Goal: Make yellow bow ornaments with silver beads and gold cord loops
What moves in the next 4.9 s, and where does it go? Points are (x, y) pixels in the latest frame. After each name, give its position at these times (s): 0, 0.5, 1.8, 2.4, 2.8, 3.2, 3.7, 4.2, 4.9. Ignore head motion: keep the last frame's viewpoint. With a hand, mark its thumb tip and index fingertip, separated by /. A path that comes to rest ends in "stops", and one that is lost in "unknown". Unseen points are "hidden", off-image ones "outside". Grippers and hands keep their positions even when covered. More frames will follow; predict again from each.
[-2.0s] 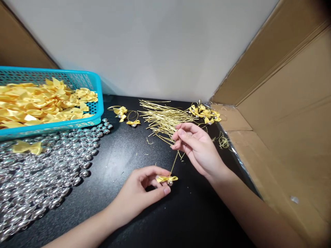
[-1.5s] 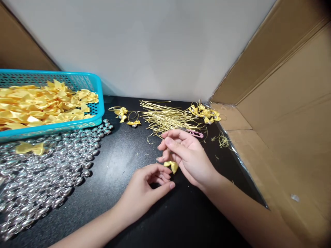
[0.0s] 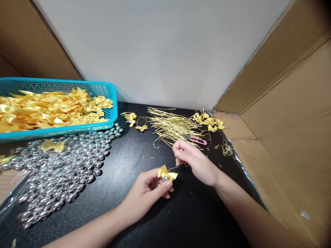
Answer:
yellow bow with silver bead and gold cord: (167, 175) (165, 174) (161, 178) (164, 180) (160, 171) (158, 170) (157, 168) (159, 171) (163, 174)
left hand: (174, 183)/(172, 187) (173, 182)/(173, 186) (163, 183)/(168, 190) (162, 176)/(167, 195) (161, 171)/(164, 186) (159, 169)/(160, 183) (163, 172)/(165, 180) (165, 170)/(160, 172) (166, 176)/(161, 176)
right hand: (172, 155)/(178, 158) (174, 174)/(181, 162) (162, 191)/(168, 186) (170, 159)/(169, 160) (166, 170)/(169, 160) (164, 173)/(164, 171) (163, 170)/(164, 170) (178, 142)/(180, 144) (175, 145)/(174, 143)

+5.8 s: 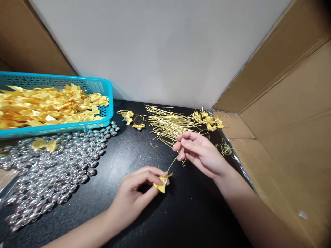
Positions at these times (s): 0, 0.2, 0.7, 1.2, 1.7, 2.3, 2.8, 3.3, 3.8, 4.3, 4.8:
yellow bow with silver bead and gold cord: (162, 183) (164, 179) (158, 172) (158, 177) (163, 176) (174, 192) (171, 198) (170, 193) (169, 187) (174, 204) (169, 187)
left hand: (160, 185)/(164, 190) (159, 185)/(165, 187) (160, 175)/(160, 170) (159, 180)/(165, 178) (162, 179)/(165, 174) (173, 194)/(173, 192) (175, 203)/(176, 190) (173, 197)/(173, 183) (174, 188)/(174, 187) (176, 208)/(181, 207) (170, 183)/(174, 174)
right hand: (179, 142)/(177, 141) (176, 151)/(175, 153) (163, 163)/(167, 167) (169, 156)/(171, 160) (173, 161)/(172, 164) (171, 164)/(172, 167) (171, 159)/(171, 164) (178, 145)/(178, 150) (181, 142)/(181, 142) (175, 149)/(176, 149) (176, 144)/(176, 143)

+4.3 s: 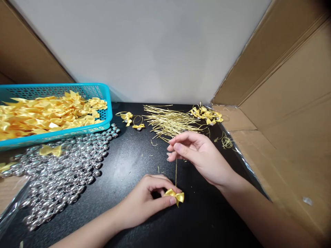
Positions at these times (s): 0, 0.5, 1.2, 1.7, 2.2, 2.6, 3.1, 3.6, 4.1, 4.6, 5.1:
yellow bow with silver bead and gold cord: (175, 196) (170, 182) (171, 181) (170, 180) (169, 181) (166, 182) (167, 182) (167, 180) (168, 179) (173, 191) (171, 200)
left hand: (179, 201)/(183, 200) (171, 178)/(175, 170) (174, 187)/(175, 173) (173, 183)/(175, 173) (174, 191)/(174, 180) (172, 190)/(171, 183) (173, 187)/(172, 184) (172, 181)/(173, 176) (171, 182)/(169, 179) (173, 192)/(173, 194) (171, 203)/(176, 203)
right hand: (172, 144)/(173, 144) (174, 140)/(174, 139) (177, 135)/(177, 134) (175, 137)/(176, 137) (176, 136)/(176, 136) (175, 136)/(176, 136) (178, 134)/(179, 134) (177, 140)/(176, 140) (180, 141)/(176, 142) (173, 141)/(172, 139) (163, 153)/(164, 155)

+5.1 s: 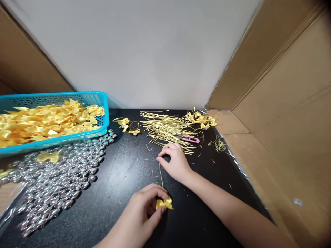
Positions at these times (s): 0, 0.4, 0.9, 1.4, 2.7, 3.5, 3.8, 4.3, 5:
left hand: (164, 206)/(169, 206) (164, 205)/(168, 196) (158, 152)/(160, 150) (160, 136)/(157, 142) (155, 140)/(153, 150) (140, 146)/(148, 151) (149, 155)/(155, 159) (162, 141)/(157, 143) (163, 135)/(158, 140)
right hand: (158, 157)/(158, 159) (161, 153)/(161, 153) (168, 147)/(169, 149) (174, 139)/(174, 142) (178, 142)/(175, 141) (181, 142)/(180, 144) (178, 148)/(176, 154) (170, 145)/(174, 144) (167, 145)/(174, 145)

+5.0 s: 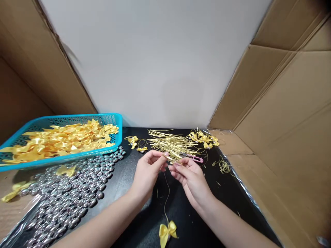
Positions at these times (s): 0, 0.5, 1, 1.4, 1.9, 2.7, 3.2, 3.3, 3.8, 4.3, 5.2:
gold wire tie for loop: (172, 161) (174, 170) (175, 170) (174, 170) (175, 166) (177, 173) (176, 171) (176, 171) (175, 169) (177, 165) (180, 169)
left hand: (170, 154)/(165, 158) (173, 159)/(170, 164) (171, 159)/(171, 163) (171, 159)/(171, 164) (172, 161)/(170, 161) (171, 164)/(175, 165) (173, 163)/(174, 168) (174, 163)/(174, 168) (176, 165)/(174, 172) (176, 164)/(174, 172) (175, 162)/(175, 168)
right hand: (174, 163)/(180, 163) (174, 166)/(180, 169) (178, 165)/(181, 167) (176, 166)/(181, 168) (177, 162)/(185, 165) (178, 167)/(188, 165) (182, 166)/(181, 164) (182, 165)/(180, 165) (179, 167)/(175, 168) (178, 166)/(177, 166) (179, 164)/(178, 164)

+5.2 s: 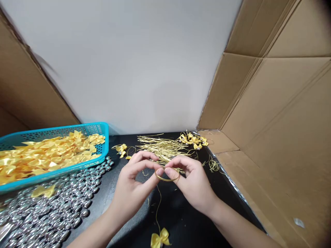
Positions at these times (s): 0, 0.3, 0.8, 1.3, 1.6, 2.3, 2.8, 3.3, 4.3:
yellow bow with silver bead and gold cord: (160, 239) (160, 239) (161, 242) (163, 236) (165, 228) (166, 222) (165, 224) (166, 217) (166, 213)
gold wire tie for loop: (167, 175) (167, 174) (174, 216) (169, 247) (170, 241) (172, 236) (172, 235) (168, 230) (169, 223)
left hand: (161, 169)/(162, 174) (162, 169)/(161, 174) (155, 233)/(153, 230) (157, 241)/outside (163, 227)/(163, 234) (168, 220)/(167, 230) (169, 228)/(165, 236) (167, 225)/(159, 231) (164, 226)/(164, 238)
right hand: (166, 170)/(165, 171) (167, 170)/(166, 173) (169, 214)/(171, 217) (170, 236)/(169, 244) (170, 231)/(167, 236) (172, 225)/(169, 230) (171, 224)/(168, 230) (172, 222)/(171, 220) (169, 220)/(167, 222)

